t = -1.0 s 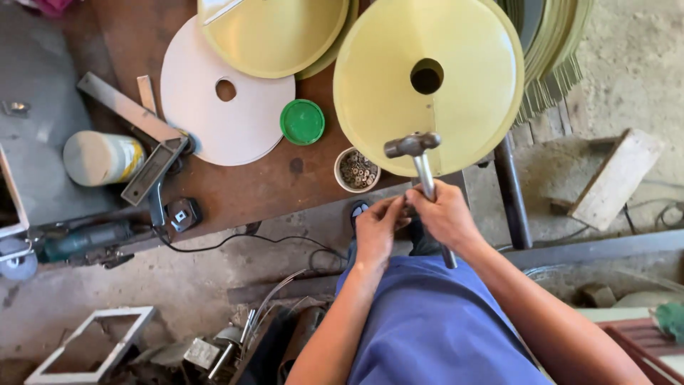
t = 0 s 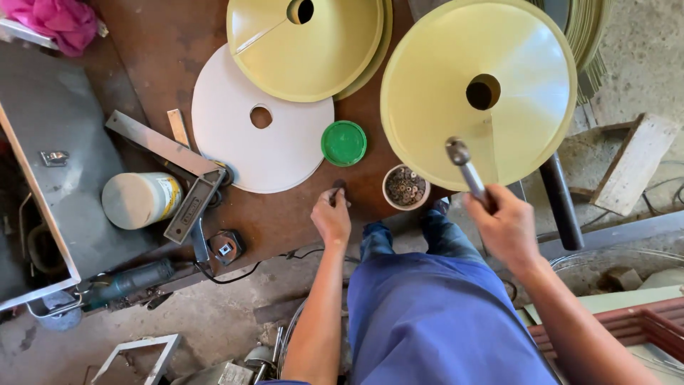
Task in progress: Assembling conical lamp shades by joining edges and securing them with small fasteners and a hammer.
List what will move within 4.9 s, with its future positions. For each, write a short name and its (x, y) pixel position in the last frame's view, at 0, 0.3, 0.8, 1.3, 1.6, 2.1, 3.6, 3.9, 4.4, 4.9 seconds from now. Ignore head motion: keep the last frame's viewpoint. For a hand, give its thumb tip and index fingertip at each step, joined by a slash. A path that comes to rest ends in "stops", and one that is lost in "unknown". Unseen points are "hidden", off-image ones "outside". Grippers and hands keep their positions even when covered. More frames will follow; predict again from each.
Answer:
gold conical lamp shade: (479, 94) (479, 94) (489, 92) (488, 97) (488, 93) (485, 95) (494, 89) stops
ball-peen hammer: (473, 182) (596, 156) (572, 93) (605, 131) (558, 157) (567, 184) stops
small metal rivet setter: (336, 192) (341, 187) (349, 179) (349, 179) (349, 179) (349, 179) (349, 179) (356, 181) (398, 84) outside
small rivet: hidden hidden hidden hidden hidden hidden (426, 182) (478, 119) outside outside
left hand: (341, 190)/(341, 191) (353, 173)/(348, 176) (399, 121)/(400, 119) (402, 80)/(398, 89) (439, 25)/(416, 45) (435, 26)/(415, 42) (375, 181)/(368, 179) (358, 181)/(354, 177) (405, 56)/(403, 51) outside
right hand: (468, 197)/(478, 203) (586, 165)/(593, 168) (556, 99)/(567, 106) (605, 139)/(609, 140) (548, 150)/(552, 145) (587, 133)/(594, 125) (433, 187)/(431, 180) (481, 127)/(477, 120) outside outside

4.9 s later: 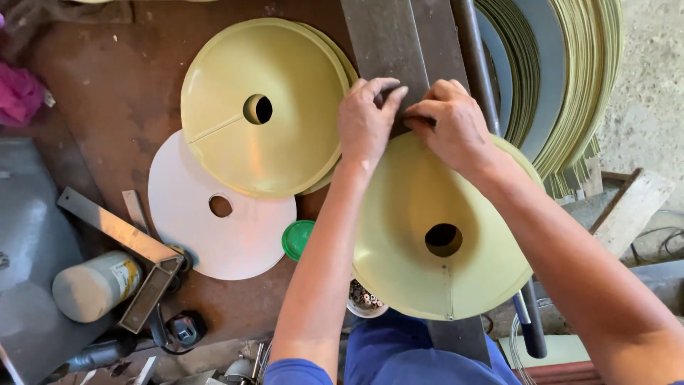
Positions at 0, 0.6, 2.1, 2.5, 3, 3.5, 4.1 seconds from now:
gold conical lamp shade: (442, 230) (436, 230) (434, 225) (433, 222) (432, 219) stops
left hand: (404, 89)/(397, 83) (382, 155)/(368, 152) (384, 145)/(370, 158) (382, 141)/(369, 153) (382, 137)/(368, 151) stops
right hand: (411, 123)/(407, 112) (439, 144)/(448, 125) (431, 130)/(436, 127) (431, 127)/(435, 123) (430, 124)/(437, 122) (430, 121)/(437, 120) (426, 119)/(435, 119)

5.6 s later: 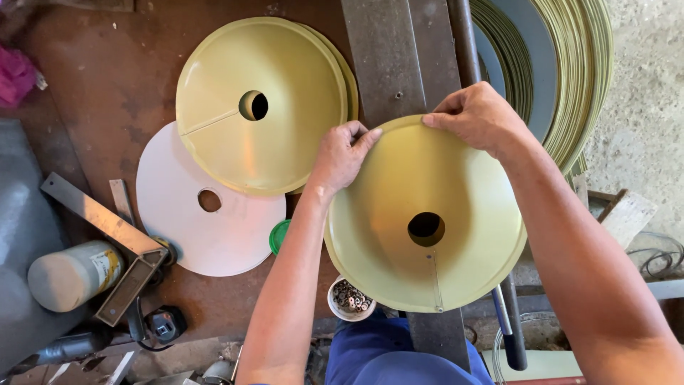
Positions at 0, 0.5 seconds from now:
right hand: (428, 120)/(435, 121) (471, 100)/(471, 93)

